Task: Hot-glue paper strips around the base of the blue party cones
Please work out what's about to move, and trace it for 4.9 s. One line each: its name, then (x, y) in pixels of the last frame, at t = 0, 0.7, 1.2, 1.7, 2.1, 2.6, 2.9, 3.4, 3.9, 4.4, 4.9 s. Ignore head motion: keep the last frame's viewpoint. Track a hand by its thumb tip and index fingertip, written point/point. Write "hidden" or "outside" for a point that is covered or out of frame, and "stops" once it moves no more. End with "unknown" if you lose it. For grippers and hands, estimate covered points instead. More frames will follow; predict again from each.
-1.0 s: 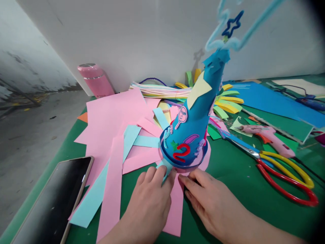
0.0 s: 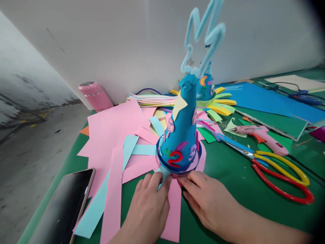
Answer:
left hand: (161, 194)/(172, 176) (168, 191)/(172, 178) (169, 191)/(173, 178) (169, 190)/(173, 178) (170, 193)/(174, 180) (170, 193)/(174, 179) (168, 195)/(174, 179) (169, 192)/(173, 181) stops

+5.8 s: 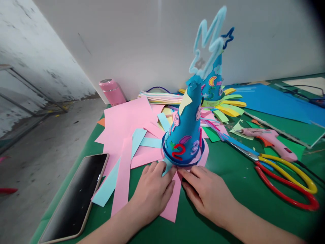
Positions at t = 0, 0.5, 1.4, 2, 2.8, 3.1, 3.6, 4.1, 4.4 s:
light blue paper strip: (115, 171) (115, 171) (115, 171) (115, 171) (115, 171) (115, 171) (135, 142) stops
long pink paper strip: (123, 176) (123, 176) (123, 176) (123, 176) (122, 195) (122, 190) (105, 211) (105, 213) (104, 213)
left hand: (172, 180)/(177, 169) (171, 182)/(177, 171) (172, 180)/(177, 169) (170, 180)/(172, 183) (135, 161)/(124, 156) (131, 156)/(128, 149) (129, 156)/(128, 160) (128, 155)/(127, 153) (128, 155)/(127, 153)
right hand: (186, 184)/(177, 172) (189, 182)/(180, 174) (185, 182)/(178, 172) (188, 184)/(181, 176) (202, 180)/(198, 171) (199, 181)/(194, 171) (158, 186)/(150, 177) (140, 144)/(140, 131) (136, 139)/(140, 132)

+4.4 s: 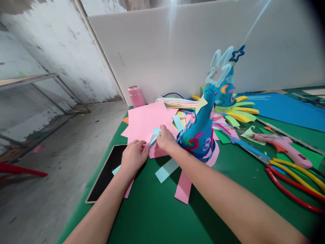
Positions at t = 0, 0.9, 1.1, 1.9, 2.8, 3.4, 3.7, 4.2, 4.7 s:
light blue paper strip: (154, 137) (147, 148) (150, 146) (230, 151) (207, 190) (206, 190) (206, 191) (206, 192) (206, 196)
light blue paper strip: hidden (116, 166) (125, 160) (154, 143) stops
long pink paper strip: (129, 188) (124, 189) (127, 178) (128, 191) (136, 163) stops
left hand: (149, 146)/(147, 145) (143, 145)/(145, 147) (143, 143)/(144, 145) (152, 151)/(148, 142) (196, 159)/(202, 162) (199, 170)/(198, 188) (202, 174)/(199, 192) (200, 173)/(205, 184) (203, 176)/(201, 193)
right hand: (155, 133)/(158, 128) (156, 137)/(150, 135) (164, 139)/(153, 133) (245, 136)/(244, 129) (218, 185)/(215, 187) (208, 170)/(203, 164) (210, 167)/(207, 174) (206, 171)/(205, 177) (206, 169)/(204, 153)

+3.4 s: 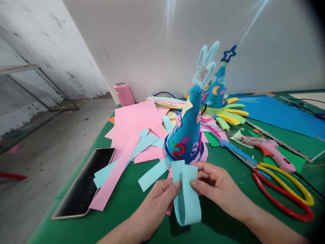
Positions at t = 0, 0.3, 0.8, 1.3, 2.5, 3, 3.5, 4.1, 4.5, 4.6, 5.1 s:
light blue paper strip: (189, 203) (190, 204) (190, 205) (189, 210) (193, 209) (193, 209) (192, 210) (188, 206) (193, 184) (196, 178) (194, 175)
left hand: (183, 181)/(182, 200) (186, 185)/(182, 206) (184, 184)/(189, 196) (187, 188)/(184, 206) (191, 187)/(185, 207) (190, 188)/(181, 208) (190, 187)/(178, 207) (192, 185)/(185, 195) (191, 190)/(187, 172) (194, 196)/(190, 184) (183, 185)/(177, 195)
right hand: (192, 182)/(188, 174) (195, 178)/(191, 185) (191, 182)/(189, 188) (190, 180)/(190, 161) (192, 177)/(191, 159) (192, 176)/(192, 159) (191, 177)/(190, 160) (192, 176)/(194, 184) (200, 165)/(204, 176) (203, 161)/(208, 172) (208, 161)/(209, 170)

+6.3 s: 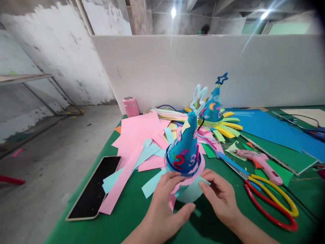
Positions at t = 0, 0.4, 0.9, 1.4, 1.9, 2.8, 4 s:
light blue paper strip: (192, 191) (190, 196) (194, 185) (192, 191) (193, 188) (202, 202) (231, 200)
left hand: (191, 203)/(188, 181) (194, 197)/(187, 212) (187, 193)/(184, 210) (178, 190)/(179, 213) (187, 199)/(181, 216) (194, 219)/(195, 242) (195, 231)/(199, 243)
right hand: (201, 185)/(202, 190) (196, 180)/(199, 189) (208, 170)/(210, 179) (204, 174)/(206, 182) (204, 172)/(204, 177) (211, 179)/(212, 186) (237, 175)/(239, 183)

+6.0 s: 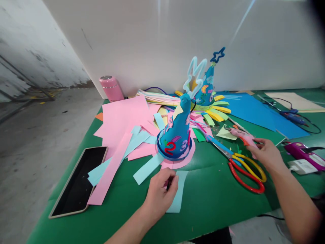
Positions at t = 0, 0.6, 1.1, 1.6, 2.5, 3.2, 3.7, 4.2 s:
pink hot glue gun: (246, 139) (237, 147) (226, 158) (206, 167) (203, 167) stops
left hand: (176, 178)/(176, 185) (179, 182)/(179, 188) (177, 191)/(180, 197) (169, 184)/(174, 187) (170, 181)/(173, 185) stops

